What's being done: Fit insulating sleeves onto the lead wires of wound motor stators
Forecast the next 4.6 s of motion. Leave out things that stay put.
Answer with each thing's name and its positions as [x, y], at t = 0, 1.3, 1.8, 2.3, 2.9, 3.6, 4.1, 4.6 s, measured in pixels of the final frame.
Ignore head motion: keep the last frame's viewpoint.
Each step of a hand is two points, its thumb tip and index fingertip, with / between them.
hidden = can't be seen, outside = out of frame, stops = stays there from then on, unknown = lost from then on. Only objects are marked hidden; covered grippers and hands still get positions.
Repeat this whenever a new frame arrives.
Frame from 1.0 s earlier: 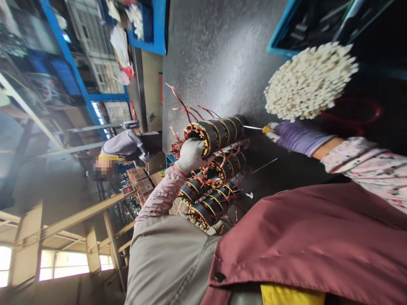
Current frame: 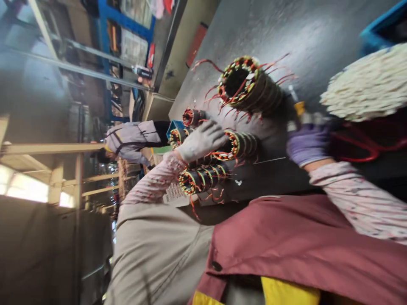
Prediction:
stack of wound stators: [234, 145] [251, 157] [248, 157] [249, 156] [253, 156] [248, 158] stops
yellow-handled screwdriver: [299, 107] [287, 117] stops
dark insulating sleeve: hidden hidden hidden hidden [276, 160] [271, 163] [273, 163] [268, 165]
left hand: [214, 143]/[225, 141] [265, 171]/[251, 160] [267, 169]/[254, 158] [266, 170]/[257, 160] [263, 170]/[259, 161] [262, 172]/[255, 162] stops

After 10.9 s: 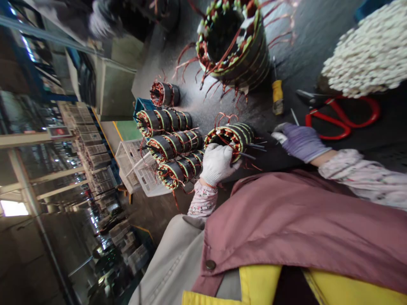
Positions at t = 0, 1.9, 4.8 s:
tall stack of wound stators: [233, 46] [243, 74] [236, 84]
stack of wound stators: [228, 141] [213, 146] [213, 146]
left hand: [241, 159]/[232, 147] [240, 103]/[235, 83] [241, 102]/[236, 87]
right hand: [270, 134]/[271, 132] [294, 127]/[281, 128] unknown

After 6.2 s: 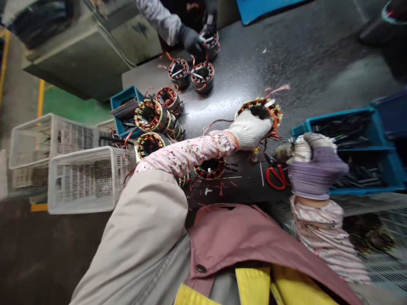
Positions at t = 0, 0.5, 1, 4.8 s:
right hand: [298, 143]/[301, 137] [284, 135]/[277, 137] [312, 142]/[301, 138] unknown

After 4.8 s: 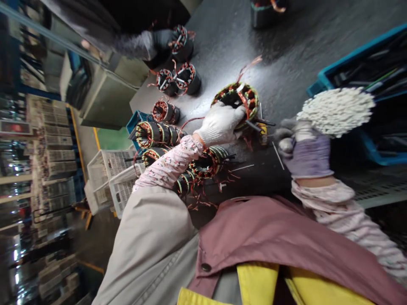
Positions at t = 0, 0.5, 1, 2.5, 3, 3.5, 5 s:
left hand: [239, 130]/[243, 112] [238, 130]/[236, 114] [237, 130]/[236, 114] [232, 133]/[235, 120] [233, 131]/[234, 119] [234, 133]/[236, 120] [231, 131]/[235, 118]

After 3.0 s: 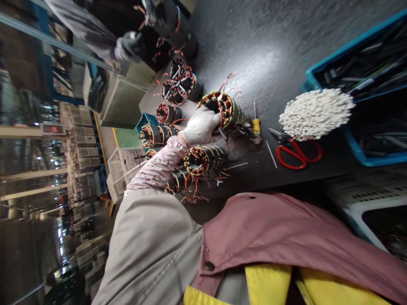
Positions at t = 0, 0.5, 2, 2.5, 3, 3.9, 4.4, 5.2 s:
stack of wound stators: [204, 158] [204, 158] [204, 158] [204, 158] [204, 158] [204, 160] [222, 170] [221, 172]
left hand: [220, 134]/[223, 121] [221, 135]/[224, 122] [219, 133]/[223, 121] [216, 135]/[221, 122] [215, 135]/[223, 123] [203, 177]/[201, 164] [231, 181]/[228, 171] [204, 172]/[200, 165]

